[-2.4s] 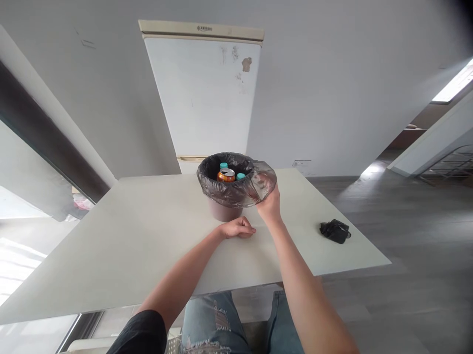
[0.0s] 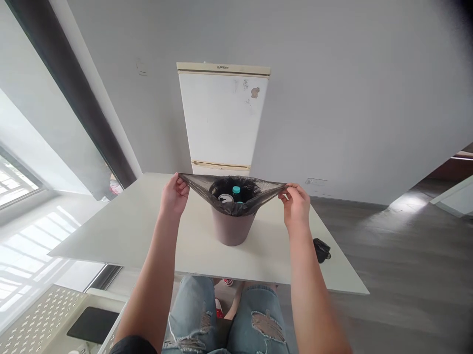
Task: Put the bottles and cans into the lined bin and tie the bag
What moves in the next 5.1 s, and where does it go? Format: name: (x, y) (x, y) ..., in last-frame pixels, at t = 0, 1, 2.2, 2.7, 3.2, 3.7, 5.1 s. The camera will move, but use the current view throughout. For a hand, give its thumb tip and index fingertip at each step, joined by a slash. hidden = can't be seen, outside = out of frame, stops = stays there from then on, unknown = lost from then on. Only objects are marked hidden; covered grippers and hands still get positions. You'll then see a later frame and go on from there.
left hand: (181, 173)/(177, 181) (194, 192)/(193, 186) (180, 173)/(187, 179) (200, 173)/(199, 170) (175, 173)/(180, 168) (194, 196)/(206, 181) (233, 187)/(238, 185)
right hand: (286, 187)/(286, 189) (279, 202)/(278, 205) (276, 188)/(272, 190) (258, 184)/(263, 184) (287, 187)/(286, 182) (262, 208)/(261, 184) (232, 185)/(240, 177)

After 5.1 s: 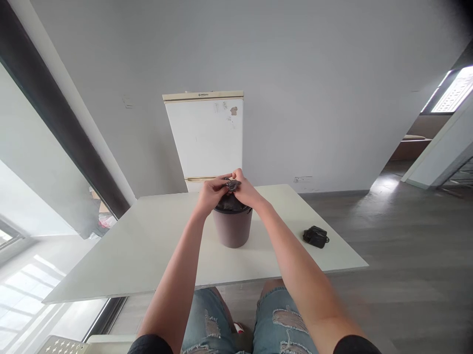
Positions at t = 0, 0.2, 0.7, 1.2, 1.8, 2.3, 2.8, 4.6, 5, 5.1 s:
black trash bag with cans and bottles: (231, 198) (231, 198) (231, 197) (234, 198) (230, 201) (232, 199) (228, 198) (322, 232) (303, 229) (303, 229)
empty black trash bag: (316, 236) (316, 236) (316, 236) (316, 236) (316, 236) (316, 236) (316, 236) (257, 251) stops
left hand: (232, 189)/(235, 186) (228, 184)/(229, 183) (234, 187)/(234, 191) (225, 186)/(231, 186) (229, 189)/(221, 196) (214, 186)/(216, 186) (228, 180)/(226, 178) (254, 254)/(257, 253) stops
right hand: (230, 188)/(235, 180) (230, 190)/(234, 183) (234, 186)/(240, 186) (241, 188)/(234, 192) (230, 191)/(230, 192) (249, 193)/(255, 201) (231, 203)/(227, 196) (356, 235)/(364, 235) (331, 226)/(334, 226) (331, 229)/(333, 228)

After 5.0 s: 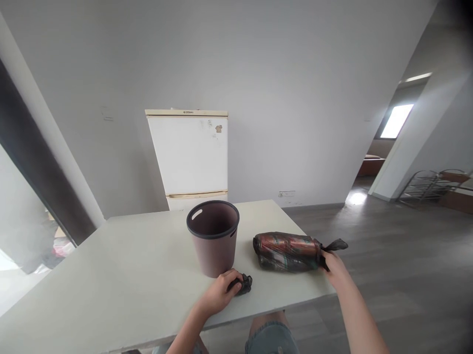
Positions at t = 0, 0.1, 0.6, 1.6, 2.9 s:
empty black trash bag: (243, 284) (243, 284) (242, 283) (238, 279) (222, 279)
left hand: (239, 283)/(242, 285) (239, 283)/(242, 285) (240, 280)/(242, 284) (207, 254)/(208, 257) (163, 262)/(169, 265)
right hand: (317, 246)/(320, 246) (317, 250)/(319, 248) (329, 265)/(339, 261) (264, 257)/(263, 255) (281, 258)/(273, 250)

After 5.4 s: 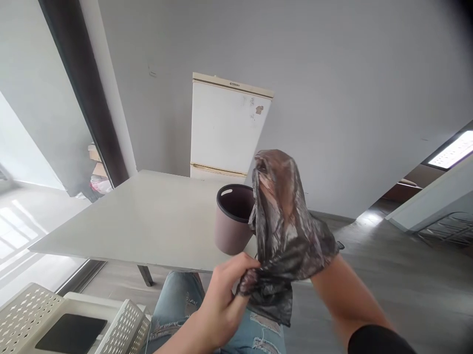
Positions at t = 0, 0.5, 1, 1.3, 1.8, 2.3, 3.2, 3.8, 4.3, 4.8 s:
mauve plastic waste bin: (235, 220) (235, 220) (235, 220) (235, 220) (235, 220) (235, 220) (238, 211) (282, 201) stops
black trash bag with cans and bottles: (308, 240) (308, 240) (308, 240) (308, 240) (308, 240) (308, 240) (308, 240) (308, 240) (295, 240) (251, 221)
empty black trash bag: (285, 236) (247, 226) (244, 223) (250, 222) (241, 209) (239, 214) (239, 199) (286, 190) stops
left hand: (251, 275)/(261, 276) (212, 243)/(213, 237) (205, 253)/(204, 237) (228, 229)/(236, 216) (219, 199)/(216, 190) (219, 223)/(220, 209) (203, 225)/(204, 228) stops

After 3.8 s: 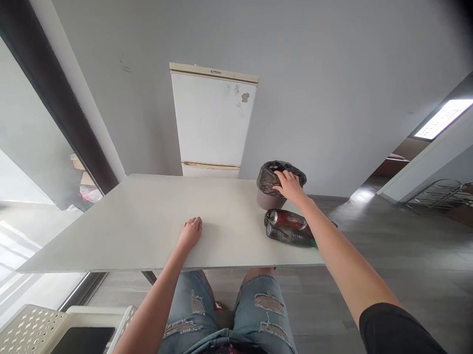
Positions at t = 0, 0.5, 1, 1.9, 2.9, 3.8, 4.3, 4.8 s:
black trash bag with cans and bottles: (290, 228) (290, 227) (246, 214) (226, 205) stops
left hand: (199, 223)/(201, 227) (199, 224)/(201, 227) (201, 223)/(204, 227) (221, 229)/(222, 224) (212, 224)/(216, 222) (219, 228)/(222, 225) (211, 224)/(216, 224) (203, 222)/(207, 219)
right hand: (273, 182)/(275, 171) (303, 225)/(305, 215) (250, 215)/(254, 216) (234, 225)/(229, 225) (242, 218)/(243, 219) (236, 226)/(235, 224) (235, 231)/(233, 222) (244, 216)/(243, 219)

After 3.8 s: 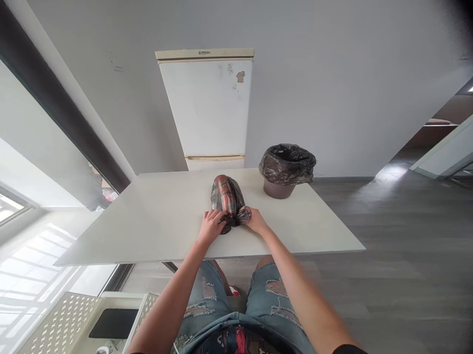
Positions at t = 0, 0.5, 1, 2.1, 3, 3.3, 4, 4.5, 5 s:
left hand: (224, 220)/(227, 217) (215, 217)/(220, 216) (207, 215)/(210, 213) (206, 212)/(211, 213) (213, 213)/(217, 216) (218, 214)/(220, 217) (213, 214)/(214, 217) (212, 214)/(219, 208) (217, 215)/(217, 204)
right hand: (241, 218)/(239, 216) (239, 222)/(237, 213) (248, 206)/(247, 210) (255, 201)/(254, 208) (250, 206)/(247, 203) (255, 205)/(251, 203) (249, 209)/(243, 208) (252, 208)/(248, 206) (243, 217)/(237, 204)

